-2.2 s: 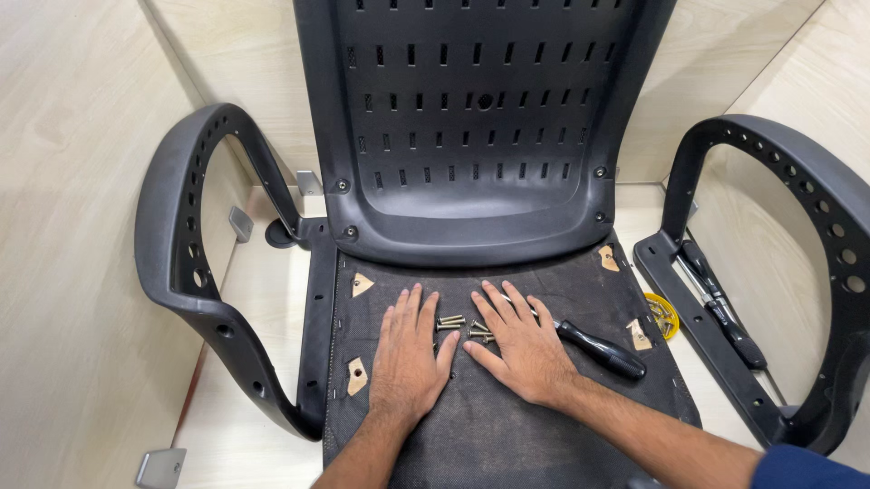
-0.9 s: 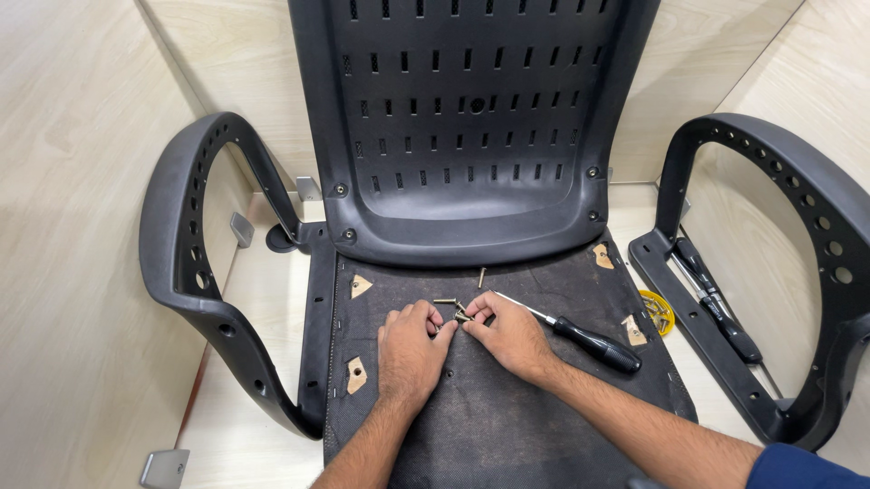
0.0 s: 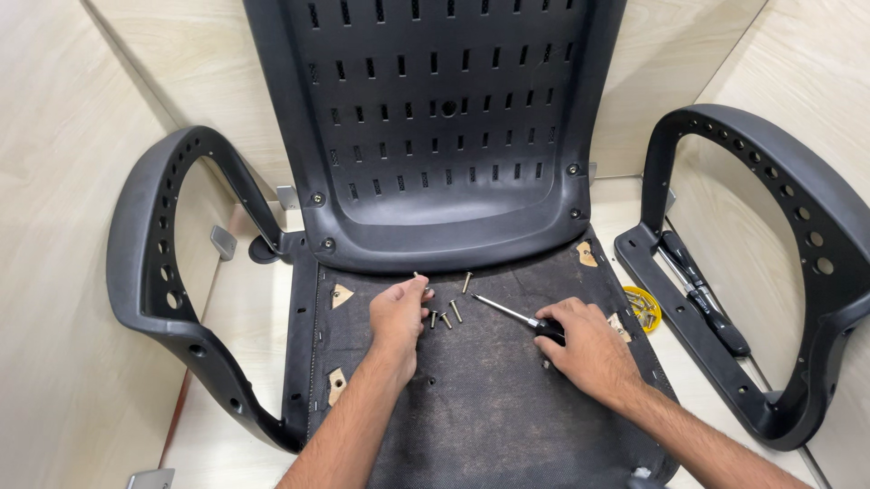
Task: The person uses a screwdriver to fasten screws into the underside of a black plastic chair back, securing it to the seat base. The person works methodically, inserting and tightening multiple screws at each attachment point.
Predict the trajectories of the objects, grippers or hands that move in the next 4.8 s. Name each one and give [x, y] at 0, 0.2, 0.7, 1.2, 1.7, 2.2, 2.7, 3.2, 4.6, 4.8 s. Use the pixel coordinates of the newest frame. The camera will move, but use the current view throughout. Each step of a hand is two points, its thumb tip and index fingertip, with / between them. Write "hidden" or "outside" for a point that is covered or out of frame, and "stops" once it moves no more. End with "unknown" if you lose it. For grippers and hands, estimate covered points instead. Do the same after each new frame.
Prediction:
black-handled screwdriver: [546, 327] [543, 324] [449, 341] [474, 341] [499, 348] [510, 342] [575, 310] [595, 290] [591, 218] [593, 220]
metal screw: [434, 319] [434, 319] [434, 319] [434, 319] [410, 329] [472, 281] [527, 239] [550, 229] [560, 221] [561, 221]
metal screw: [417, 276] [414, 272] [358, 265] [377, 295] [377, 303] stops
left hand: [422, 278]/[433, 288] [420, 276]/[427, 284] [361, 266]/[363, 277] [382, 302]/[376, 306] [414, 335]/[402, 331] [453, 297]/[461, 302] [536, 239]/[534, 244] [552, 223]/[546, 233] [566, 223]/[557, 220] [564, 221]/[556, 219]
right hand: [538, 343]/[543, 320] [533, 338]/[535, 322] [441, 324]/[428, 332] [463, 343]/[471, 339] [485, 346]/[491, 344] [498, 330]/[493, 337] [556, 307]/[553, 305] [582, 283]/[574, 293] [569, 222]/[566, 226] [571, 221]/[566, 224]

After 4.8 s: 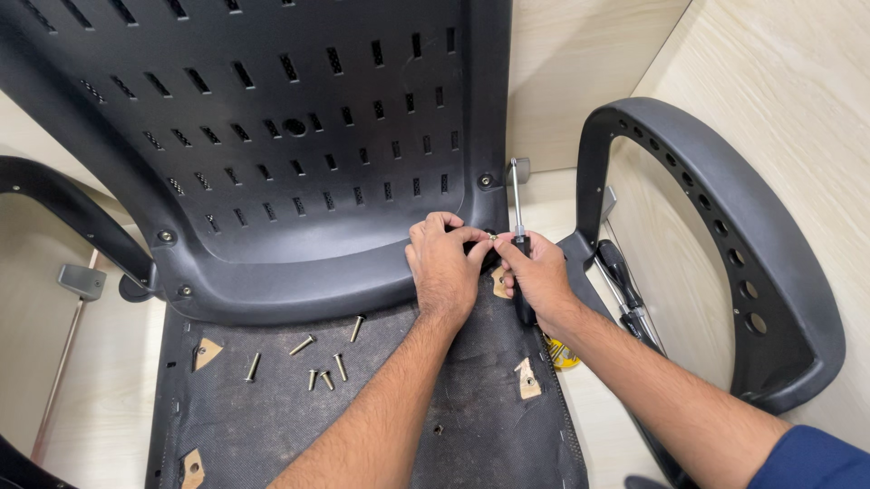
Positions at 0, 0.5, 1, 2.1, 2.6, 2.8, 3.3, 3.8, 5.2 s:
black-handled screwdriver: [521, 244] [517, 244] [525, 262] [526, 321] [525, 311] [530, 312] [530, 322] stops
left hand: [489, 245]/[482, 241] [487, 243]/[484, 233] [493, 246]/[486, 237] [487, 248]/[485, 241] [489, 251]/[485, 240] [484, 268]/[476, 228] [499, 298]/[486, 238] [495, 303]/[483, 239] [497, 305]/[485, 236]
right hand: [498, 242]/[496, 245] [493, 239]/[492, 245] [506, 253]/[503, 260] [514, 293]/[499, 319] [523, 280]/[498, 305] [527, 279]/[502, 305] [526, 293]/[509, 318] [522, 294]/[514, 314] [523, 293]/[519, 320]

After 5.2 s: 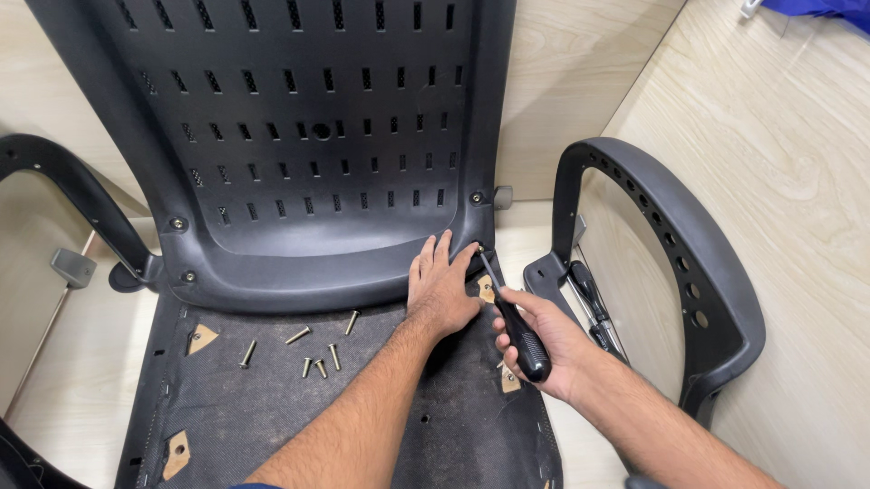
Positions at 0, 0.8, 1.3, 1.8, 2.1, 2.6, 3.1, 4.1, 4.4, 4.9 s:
metal screw: [351, 323] [351, 323] [351, 323] [351, 323] [351, 323] [351, 323] [351, 323] [341, 330] [341, 338] [346, 343]
left hand: [480, 306]/[471, 244] [481, 306]/[471, 245] [482, 306]/[472, 245] [477, 307]/[464, 239] [418, 312]/[388, 254] [325, 335]/[280, 289] [327, 395]/[274, 339] [369, 382]/[341, 336] [365, 395]/[341, 347] [381, 406]/[348, 348]
right hand: [504, 290]/[499, 314] [497, 297]/[499, 311] [494, 297]/[500, 312] [511, 295]/[493, 319] [497, 304]/[508, 317] [511, 303]/[500, 323] [504, 301]/[505, 320] [494, 305]/[497, 319] [508, 298]/[495, 317] [504, 310]/[510, 325]

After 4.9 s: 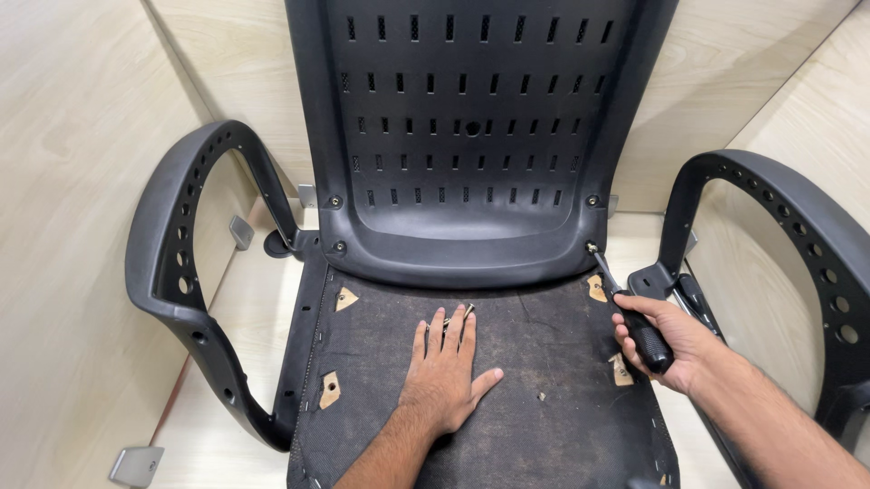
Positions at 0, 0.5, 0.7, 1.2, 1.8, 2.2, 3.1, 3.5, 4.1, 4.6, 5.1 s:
right hand: [617, 298]/[623, 312] [627, 291]/[617, 310] [614, 296]/[621, 313] [619, 291]/[617, 311] [622, 289]/[611, 308] [624, 293]/[608, 309] [622, 294]/[605, 311] [603, 293]/[606, 310] [610, 290]/[603, 308] [609, 287]/[611, 308] [615, 292]/[611, 311]

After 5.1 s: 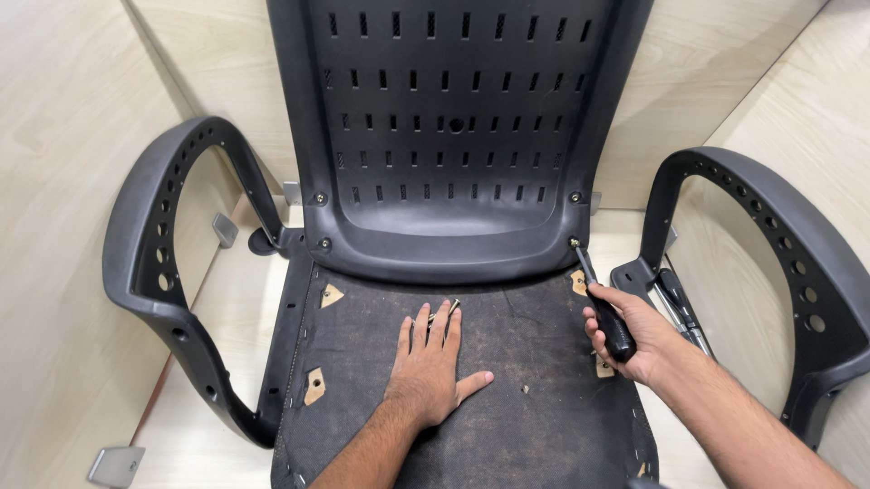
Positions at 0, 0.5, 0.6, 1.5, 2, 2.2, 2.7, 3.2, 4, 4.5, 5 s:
metal screw: [454, 306] [454, 306] [454, 306] [454, 306] [436, 314] [437, 313] stops
left hand: [492, 377]/[452, 313] [492, 377]/[452, 313] [492, 378]/[452, 313] [474, 365]/[444, 316] [435, 340]/[431, 322] [438, 338]/[433, 306] [447, 349]/[431, 310] [454, 363]/[430, 319] [455, 363]/[432, 320] [455, 365]/[435, 322] [449, 356]/[436, 319]
right hand: [594, 288]/[591, 307] [599, 284]/[589, 304] [592, 287]/[594, 304] [599, 286]/[604, 304] [614, 284]/[599, 298] [604, 286]/[601, 301] [612, 285]/[591, 301] [611, 284]/[595, 301] [600, 285]/[596, 303] stops

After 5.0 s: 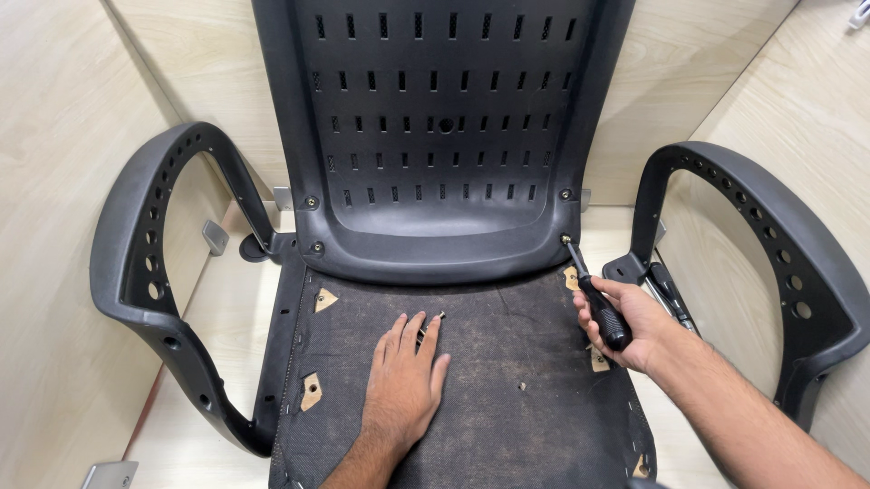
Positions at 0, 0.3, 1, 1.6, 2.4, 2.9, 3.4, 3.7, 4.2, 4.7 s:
metal screw: [440, 315] [445, 313] [458, 293] stops
left hand: [446, 355]/[432, 318] [443, 325]/[442, 309] [451, 307]/[452, 267] [464, 358]/[448, 258] [464, 357]/[447, 257] unknown

